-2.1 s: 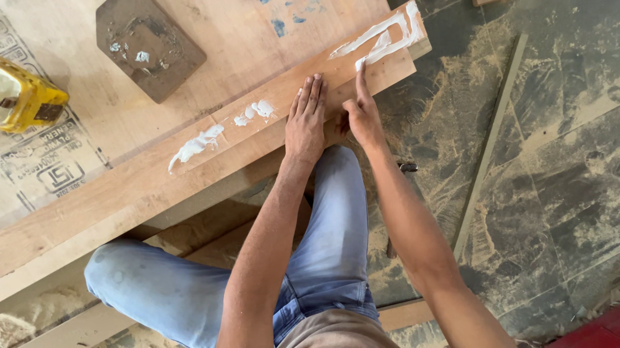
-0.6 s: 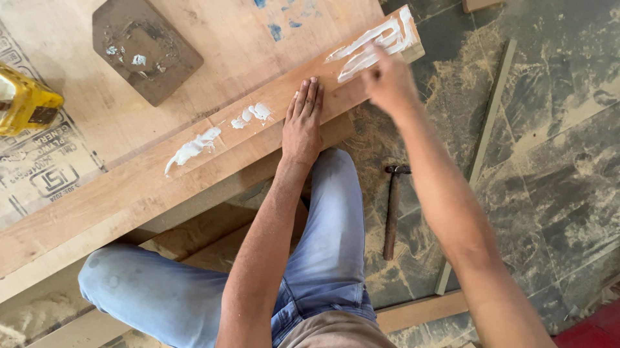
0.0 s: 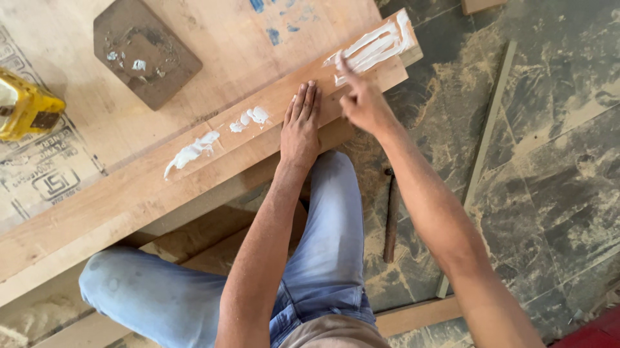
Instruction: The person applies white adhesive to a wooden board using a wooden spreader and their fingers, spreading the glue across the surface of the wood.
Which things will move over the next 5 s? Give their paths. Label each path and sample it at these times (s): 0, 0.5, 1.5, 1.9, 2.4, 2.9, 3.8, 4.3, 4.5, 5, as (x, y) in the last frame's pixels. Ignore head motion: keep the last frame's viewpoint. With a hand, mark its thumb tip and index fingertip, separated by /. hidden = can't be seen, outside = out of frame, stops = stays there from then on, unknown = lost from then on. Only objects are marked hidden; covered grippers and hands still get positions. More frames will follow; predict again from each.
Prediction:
left hand: (305, 125)/(316, 86) (306, 122)/(315, 87) (306, 121)/(316, 87) (307, 121)/(315, 87) (306, 122)/(318, 87) (309, 121)/(320, 87) (196, 180)/(185, 160) (195, 174)/(175, 149) (193, 176)/(177, 152) (190, 181)/(174, 158)
right hand: (347, 95)/(347, 46) (357, 79)/(366, 35) (373, 71)/(394, 26) (380, 77)/(390, 33) (408, 78)/(426, 34) (421, 96)/(447, 59) (274, 168)/(271, 130) (218, 170)/(224, 120) (196, 171)/(215, 120) (210, 183)/(215, 155)

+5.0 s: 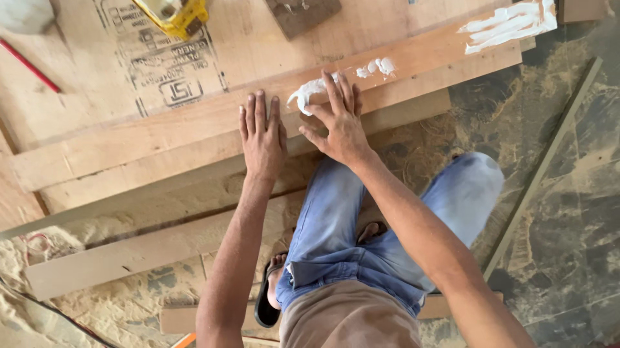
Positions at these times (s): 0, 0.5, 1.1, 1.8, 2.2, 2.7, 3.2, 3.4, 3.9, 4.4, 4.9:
right hand: (302, 130)/(309, 107) (322, 120)/(328, 92) (447, 86)/(473, 53) (429, 94)/(458, 56) (397, 100)/(424, 65) (372, 111)/(400, 75) (338, 124)/(370, 86) (324, 129)/(355, 91) (358, 113)/(375, 73) (437, 70)/(453, 41) (423, 73)/(446, 42)

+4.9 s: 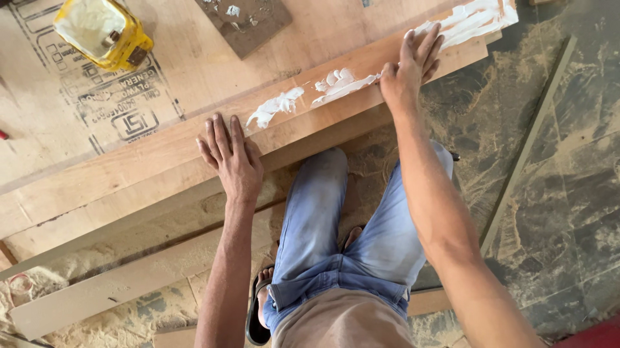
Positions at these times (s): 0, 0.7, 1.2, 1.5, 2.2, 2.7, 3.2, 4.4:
right hand: (393, 66)/(412, 31) (352, 69)/(372, 68) (361, 69)/(367, 13) (303, 116)/(310, 77) (353, 76)/(364, 49) (322, 89)/(344, 58) (283, 126)/(276, 94) (395, 63)/(401, 38)

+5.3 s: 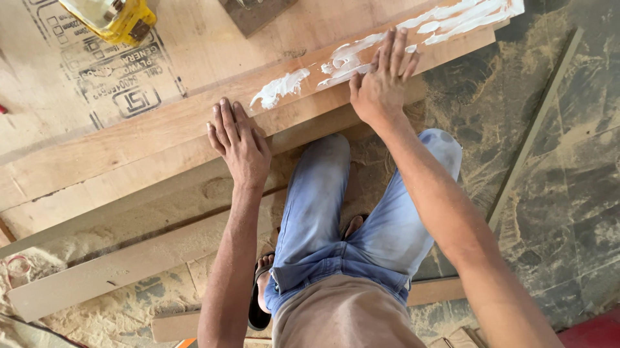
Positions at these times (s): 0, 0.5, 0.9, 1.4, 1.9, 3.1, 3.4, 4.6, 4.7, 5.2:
left hand: (252, 131)/(233, 104) (251, 129)/(232, 104) (253, 128)/(232, 102) (253, 130)/(235, 102) (256, 129)/(237, 102) (255, 129)/(236, 102) (254, 127)/(235, 102) (163, 131)/(179, 132) (160, 133)/(174, 133) (155, 130)/(176, 132)
right hand: (356, 68)/(387, 47) (297, 105)/(303, 64) (295, 110)/(299, 100) (401, 62)/(416, 37) (321, 99)/(333, 59) (353, 74)/(379, 37) (336, 91)/(351, 67) (303, 83)/(313, 60) (321, 73)/(328, 50) (322, 76)/(320, 52)

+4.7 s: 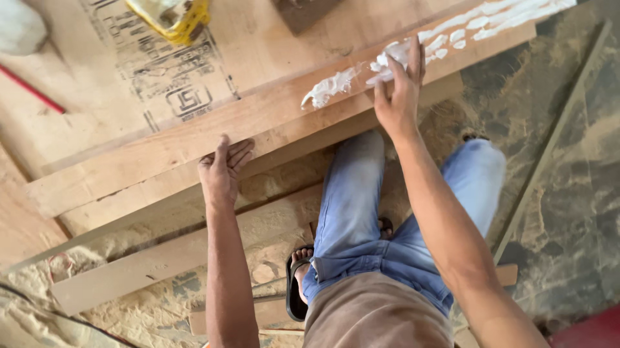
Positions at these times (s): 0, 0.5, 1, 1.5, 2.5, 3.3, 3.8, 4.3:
long thin wooden strip: (300, 100) (298, 101) (297, 99) (296, 107) (291, 103) (293, 106) stops
right hand: (375, 78)/(383, 55) (372, 80)/(371, 57) (346, 92)/(344, 67) (317, 110)/(319, 81) (300, 131)/(307, 104) (340, 109)/(354, 80) (305, 136)/(319, 96) (295, 133)/(312, 92)

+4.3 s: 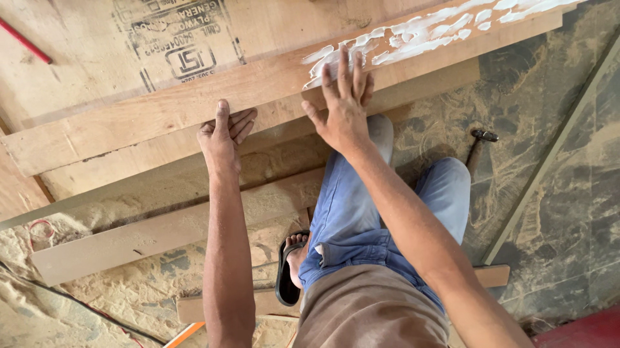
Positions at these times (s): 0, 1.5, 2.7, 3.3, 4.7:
long thin wooden strip: (300, 72) (342, 38) hidden (365, 22) hidden
right hand: (303, 100)/(324, 58) (347, 61)/(375, 28) (333, 87)/(352, 51) (305, 83)/(333, 31) (292, 129)/(303, 77)

